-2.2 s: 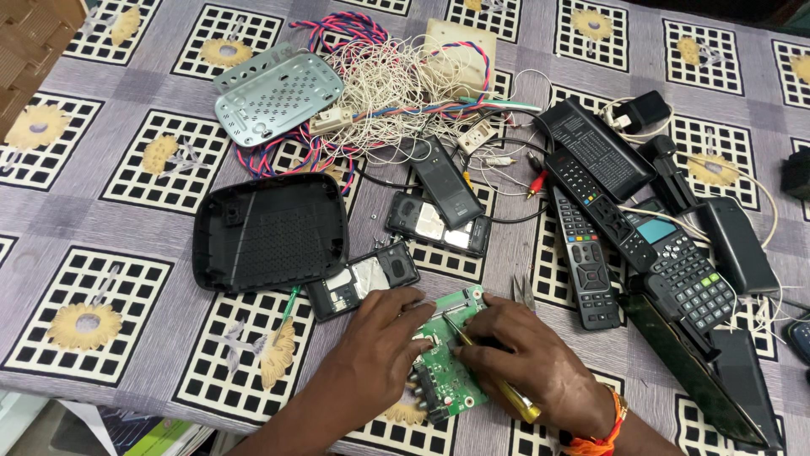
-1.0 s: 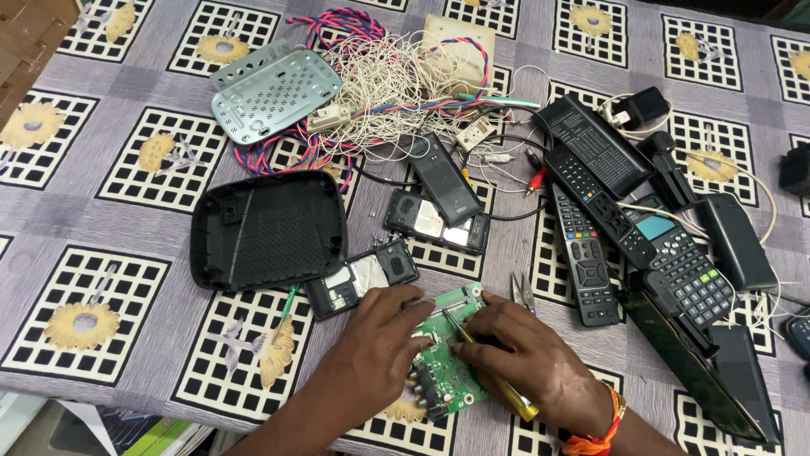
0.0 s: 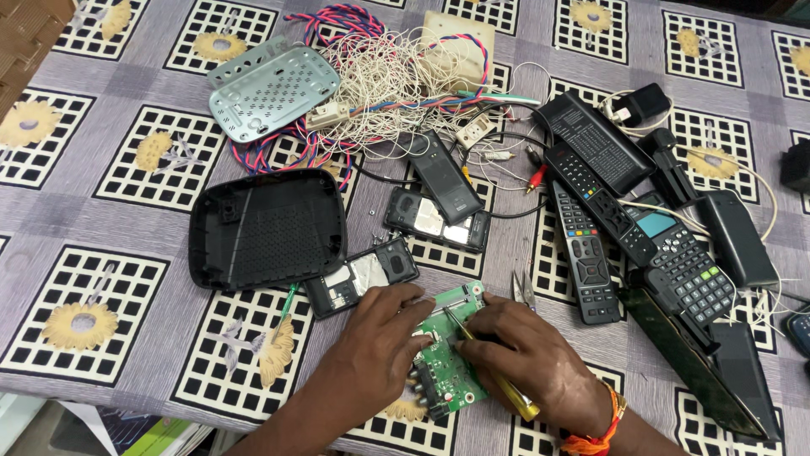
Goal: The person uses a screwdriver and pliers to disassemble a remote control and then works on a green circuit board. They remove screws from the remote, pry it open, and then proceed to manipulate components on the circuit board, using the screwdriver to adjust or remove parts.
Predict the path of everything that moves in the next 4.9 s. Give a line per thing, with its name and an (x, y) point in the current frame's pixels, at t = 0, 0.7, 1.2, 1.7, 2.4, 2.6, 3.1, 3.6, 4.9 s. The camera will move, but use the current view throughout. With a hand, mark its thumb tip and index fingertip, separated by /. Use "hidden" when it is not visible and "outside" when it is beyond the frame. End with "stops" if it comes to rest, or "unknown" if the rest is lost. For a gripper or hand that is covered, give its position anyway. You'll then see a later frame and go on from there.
right hand: (473, 370)/(459, 343) (476, 361)/(460, 331) (470, 358)/(463, 338) (473, 372)/(452, 338) (478, 352)/(479, 331) (477, 356)/(476, 342) (471, 354)/(469, 338) (469, 357)/(467, 338) (466, 355)/(463, 334)

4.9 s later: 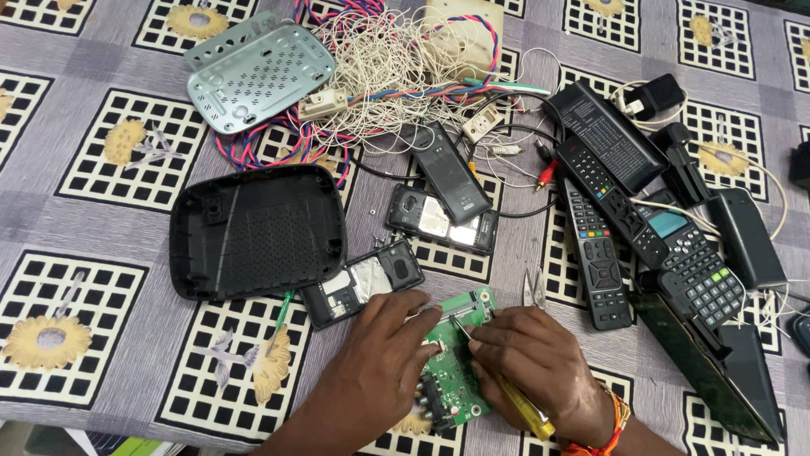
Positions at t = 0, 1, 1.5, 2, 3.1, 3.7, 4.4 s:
yellow-handled screwdriver: (509, 386) (504, 393) (507, 397) (500, 400) stops

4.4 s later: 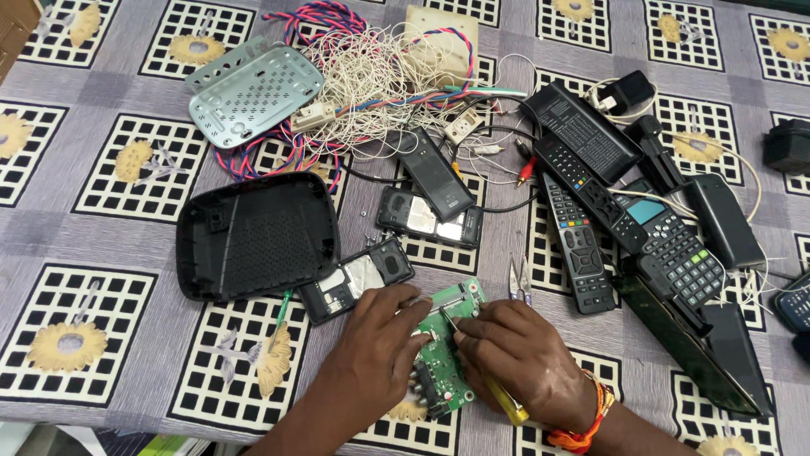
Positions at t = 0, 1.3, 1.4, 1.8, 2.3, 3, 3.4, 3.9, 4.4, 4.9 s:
green circuit board with ports: (449, 347) (451, 349) (451, 349) (451, 347) (456, 352) (460, 343) (469, 355) (480, 343) (483, 328) (476, 325)
yellow-handled screwdriver: (492, 379) (495, 379) (495, 380) (492, 382) (524, 370) (537, 351) (554, 313) (586, 307) (590, 313) (519, 306)
left hand: (421, 340)/(427, 307) (424, 340)/(430, 306) (424, 340)/(430, 306) (423, 339)/(429, 305) (424, 341)/(430, 310) (442, 360)/(425, 311) (413, 379)/(424, 352) (427, 385)/(432, 355) (437, 362)/(437, 340) (416, 349)/(431, 324)
right hand: (463, 358)/(460, 337) (467, 358)/(464, 337) (466, 358)/(463, 337) (462, 362)/(459, 337) (480, 342)/(478, 333) (498, 337)/(489, 314) (530, 308)/(519, 284) (570, 299)/(553, 278) (545, 305)/(534, 277) (491, 314)/(496, 303)

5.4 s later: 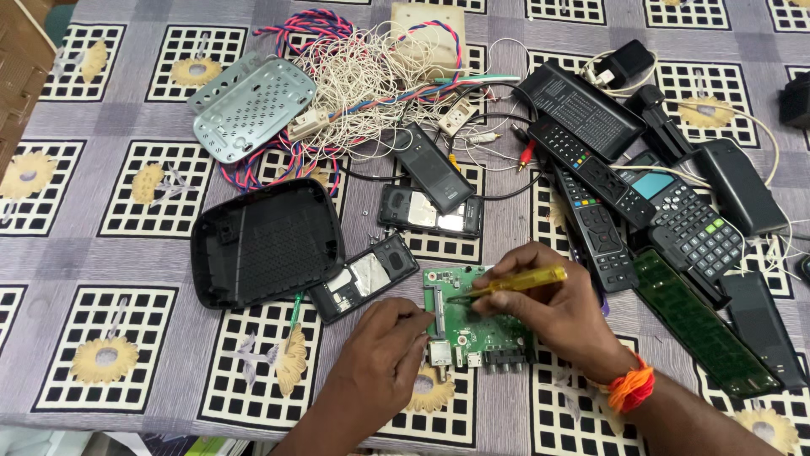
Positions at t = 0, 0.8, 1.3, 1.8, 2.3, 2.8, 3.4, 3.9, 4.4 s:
yellow-handled screwdriver: (516, 282) (509, 292) (511, 291) (510, 294) (511, 298) (512, 315) (519, 303) stops
left hand: (420, 343)/(428, 318) (433, 357)/(431, 319) (437, 363)/(432, 320) (432, 372)/(432, 322) stops
right hand: (498, 293)/(498, 277) (487, 308)/(486, 295) (488, 308)/(487, 293) (487, 307)/(486, 294) (486, 312)/(485, 296) (487, 325)/(490, 311) (493, 310)/(494, 301) (490, 316)/(493, 303) (490, 317)/(491, 306)

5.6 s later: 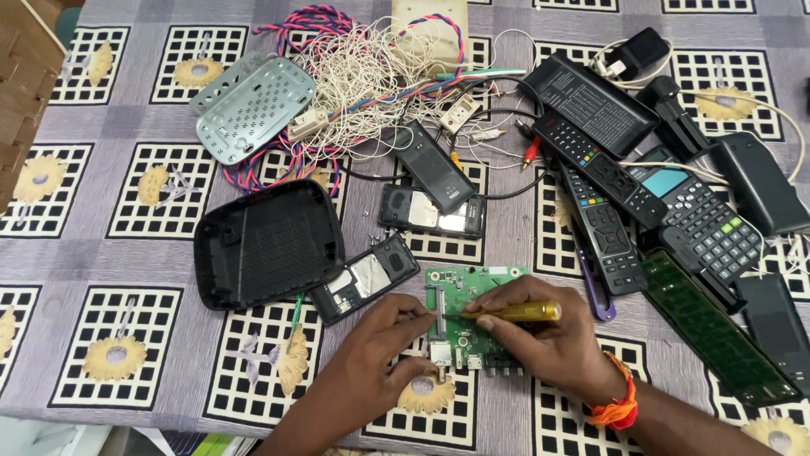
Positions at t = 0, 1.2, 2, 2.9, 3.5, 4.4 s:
yellow-handled screwdriver: (514, 313) (513, 302) (508, 331) (510, 294) (505, 296) (496, 278)
left hand: (433, 371)/(432, 322) (433, 371)/(432, 320) (432, 369)/(432, 320) (433, 369)/(433, 315) (427, 322)/(436, 301) (469, 291)/(484, 280)
right hand: (486, 324)/(489, 310) (487, 312)/(489, 297) (475, 332)/(479, 322) (485, 305)/(485, 294) (482, 309)/(489, 288) (478, 302)/(486, 277)

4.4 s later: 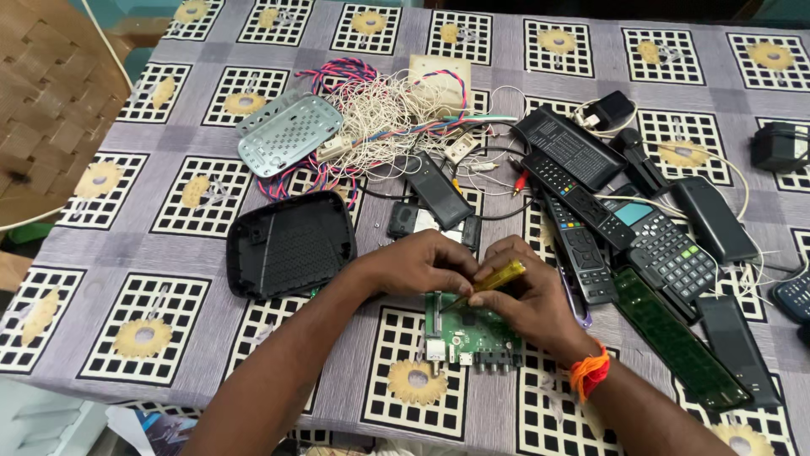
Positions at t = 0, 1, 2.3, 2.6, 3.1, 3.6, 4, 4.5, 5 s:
yellow-handled screwdriver: (489, 282) (486, 279) (474, 295) (473, 260) (475, 262) (476, 271) stops
left hand: (464, 293)/(477, 286) (469, 293)/(480, 284) (458, 308)/(473, 299) (462, 278)/(472, 275) (463, 281)/(467, 284) (464, 287)/(472, 283) stops
right hand: (472, 301)/(479, 280) (486, 286)/(484, 266) (533, 259)/(482, 123) (537, 202)/(494, 175) (503, 245)/(490, 236) (497, 265)/(489, 244) stops

